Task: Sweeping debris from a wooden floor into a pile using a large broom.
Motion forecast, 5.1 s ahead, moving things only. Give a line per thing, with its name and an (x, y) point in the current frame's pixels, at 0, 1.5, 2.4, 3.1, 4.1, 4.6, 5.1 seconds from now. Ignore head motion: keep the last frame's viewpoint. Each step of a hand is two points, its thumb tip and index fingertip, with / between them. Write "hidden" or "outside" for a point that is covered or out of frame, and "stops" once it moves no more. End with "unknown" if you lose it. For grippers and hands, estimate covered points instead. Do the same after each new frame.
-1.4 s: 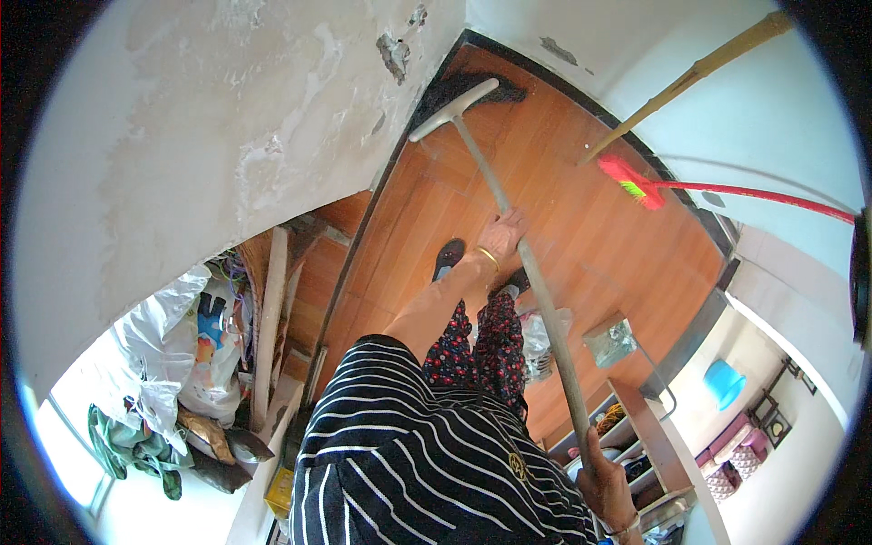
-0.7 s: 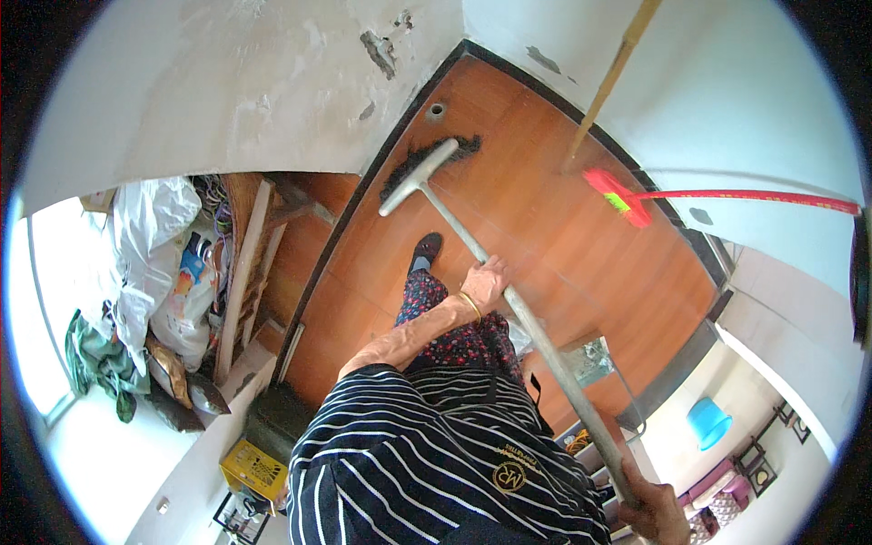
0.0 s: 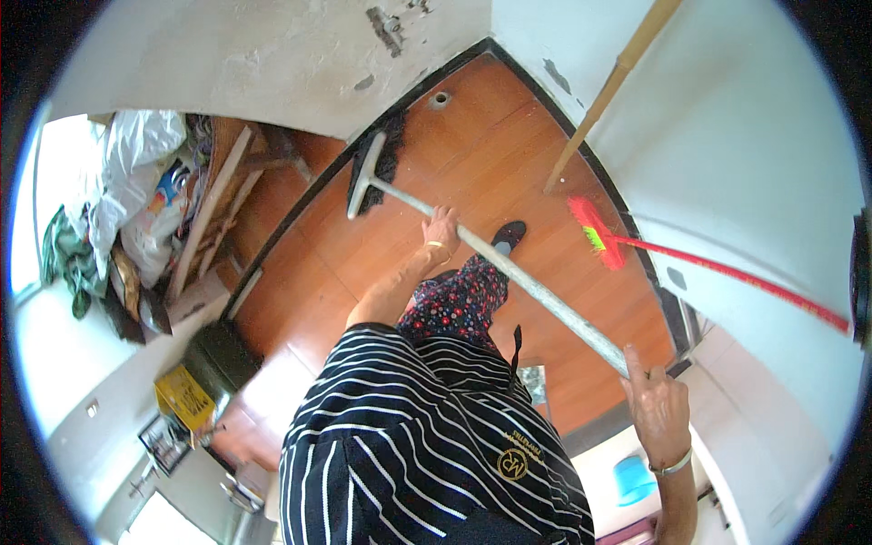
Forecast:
large black-bristled broom with grey handle: (443, 218) (503, 358) (515, 217) (652, 347) (601, 267) (453, 286) (471, 293)
left hand: (459, 230)/(456, 215) (528, 298)/(521, 296) (549, 215)/(544, 198) (669, 340)/(674, 330) (649, 268)/(648, 264) (491, 271)/(485, 261) (490, 280)/(487, 265)

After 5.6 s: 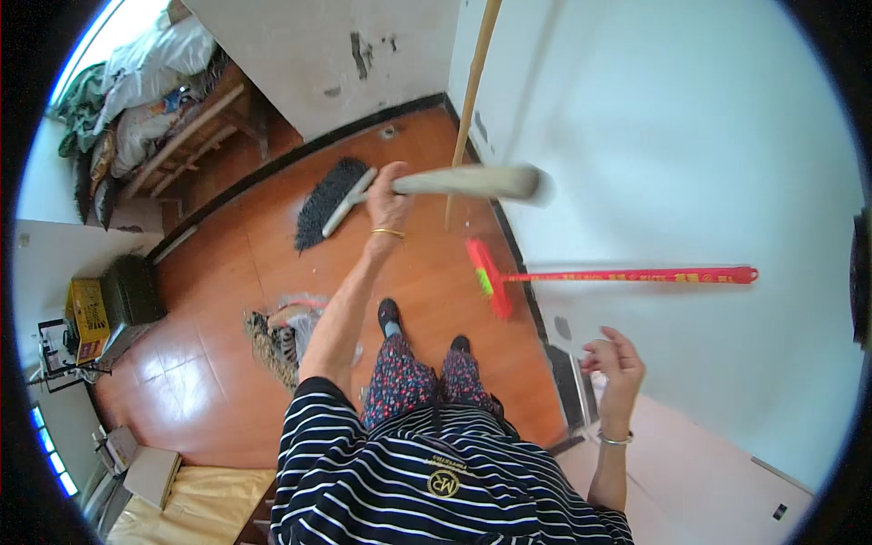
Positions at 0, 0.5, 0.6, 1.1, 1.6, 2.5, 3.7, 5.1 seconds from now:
large black-bristled broom with grey handle: (384, 191) (246, 195) (236, 184) (222, 138) (236, 111) (243, 99) (335, 100) (507, 284)
bamboo pole: (471, 93) (471, 93) (471, 93) (465, 27) outside outside (432, 93) (432, 93)
left hand: (411, 182)/(405, 169) (231, 168)/(223, 164) (224, 165)/(215, 160) (211, 125)/(200, 124) (210, 110)/(199, 111) (227, 97)/(218, 97) (356, 92)/(352, 83) (505, 306)/(504, 303)
right hand: (605, 339)/(607, 322) (499, 89)/(539, 70) (492, 57)/(535, 48) outside/(484, 9) outside outside (345, 25)/outside (643, 410)/(649, 415)

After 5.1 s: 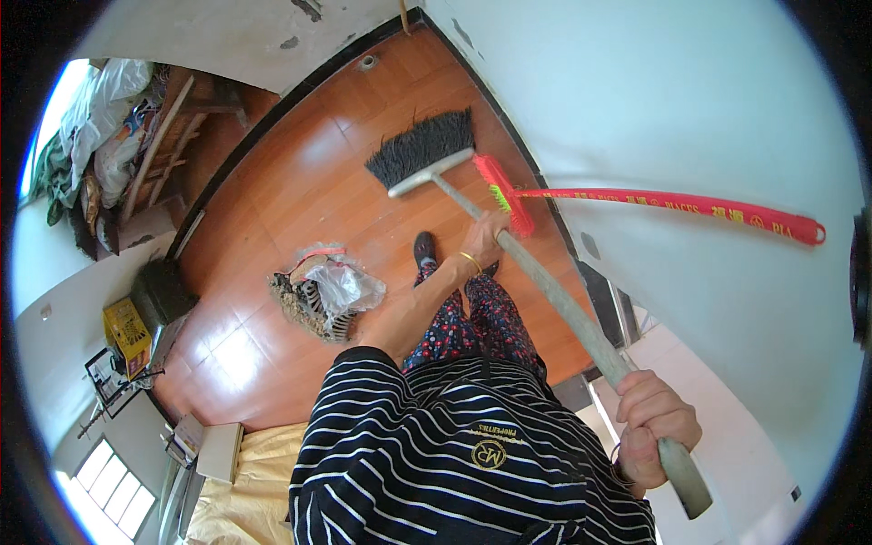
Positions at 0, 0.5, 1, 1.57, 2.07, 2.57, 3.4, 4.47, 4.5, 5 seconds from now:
large black-bristled broom with grey handle: (488, 225) (419, 234) (260, 265) (279, 277) (276, 290) (282, 266) (122, 208) (191, 256) (193, 253) (205, 205)
red broom: (654, 199) (654, 199) (616, 178) (510, 60) outside (429, 6) (411, 27) stops
left hand: (509, 238)/(506, 234) (443, 238)/(436, 235) (256, 249)/(259, 257) (277, 264)/(279, 270) (279, 270)/(281, 279) (277, 251)/(281, 259) (133, 117)/(141, 114) (225, 236)/(222, 241) (226, 236)/(223, 241) (241, 196)/(238, 196)
right hand: (637, 437)/(648, 436) (713, 273)/(710, 237) (652, 147)/(654, 158) outside/(518, 13) outside outside unknown

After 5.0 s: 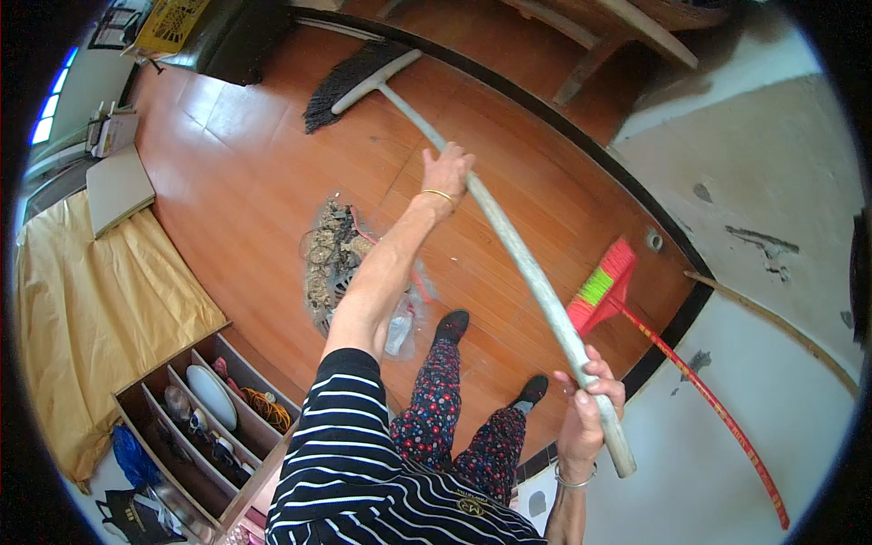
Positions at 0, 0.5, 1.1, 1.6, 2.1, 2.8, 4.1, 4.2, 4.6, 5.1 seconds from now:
large black-bristled broom with grey handle: (450, 154) (579, 287) (606, 401) (621, 427) (559, 444) outside outside outside outside outside
left hand: (469, 179)/(467, 172) (580, 302)/(583, 296) (604, 412)/(604, 408) (614, 471)/(614, 463) (556, 435)/(555, 428) outside (521, 519)/(526, 519) (504, 527)/(509, 526) outside outside
right hand: (585, 397)/(594, 390) (637, 522)/(646, 519) outside unknown

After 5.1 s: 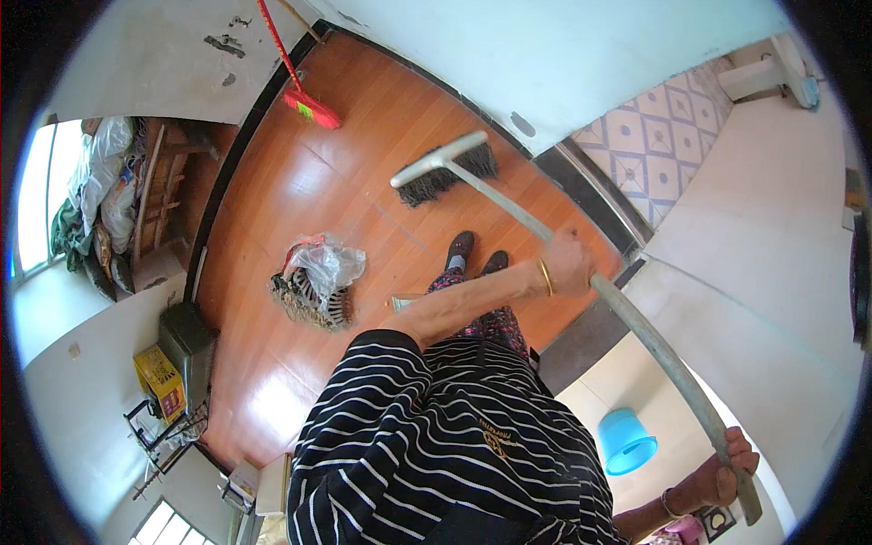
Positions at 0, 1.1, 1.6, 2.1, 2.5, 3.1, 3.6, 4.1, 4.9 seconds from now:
large black-bristled broom with grey handle: (552, 240) (609, 262) (679, 291) (737, 293) (732, 213) (701, 198) (723, 281) (720, 311) (675, 367)
left hand: (576, 276)/(574, 273) (614, 287)/(613, 279) (694, 321)/(692, 315) (748, 315)/(746, 309) (716, 226)/(713, 216) (687, 203)/(683, 202) (708, 295)/(710, 289) (703, 326)/(704, 320) (659, 394)/(657, 389)
right hand: (725, 468)/(732, 459) (725, 405)/(730, 398) (809, 458)/(804, 453) unknown

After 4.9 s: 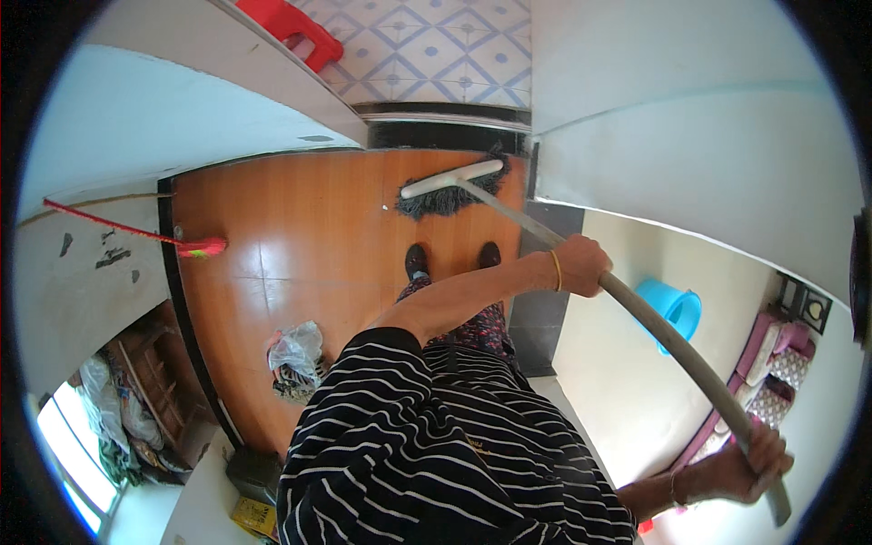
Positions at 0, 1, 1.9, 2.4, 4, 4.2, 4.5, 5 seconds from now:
large black-bristled broom with grey handle: (565, 248) (441, 182) (348, 282) (289, 268) (532, 301) (569, 259) (562, 188) (465, 264)
left hand: (596, 281)/(589, 277) (484, 196)/(478, 191) (423, 269)/(412, 265) (339, 249)/(333, 252) (572, 298)/(563, 295) (605, 282)/(600, 276) (554, 196)/(554, 193) (506, 266)/(503, 264)
right hand: (779, 463)/(763, 474) (549, 401)/(587, 412) (705, 412)/(717, 401) (408, 359)/(410, 349) (818, 390)/(808, 395) (797, 484)/(791, 482) (676, 441)/(698, 437) (681, 425)/(704, 432)

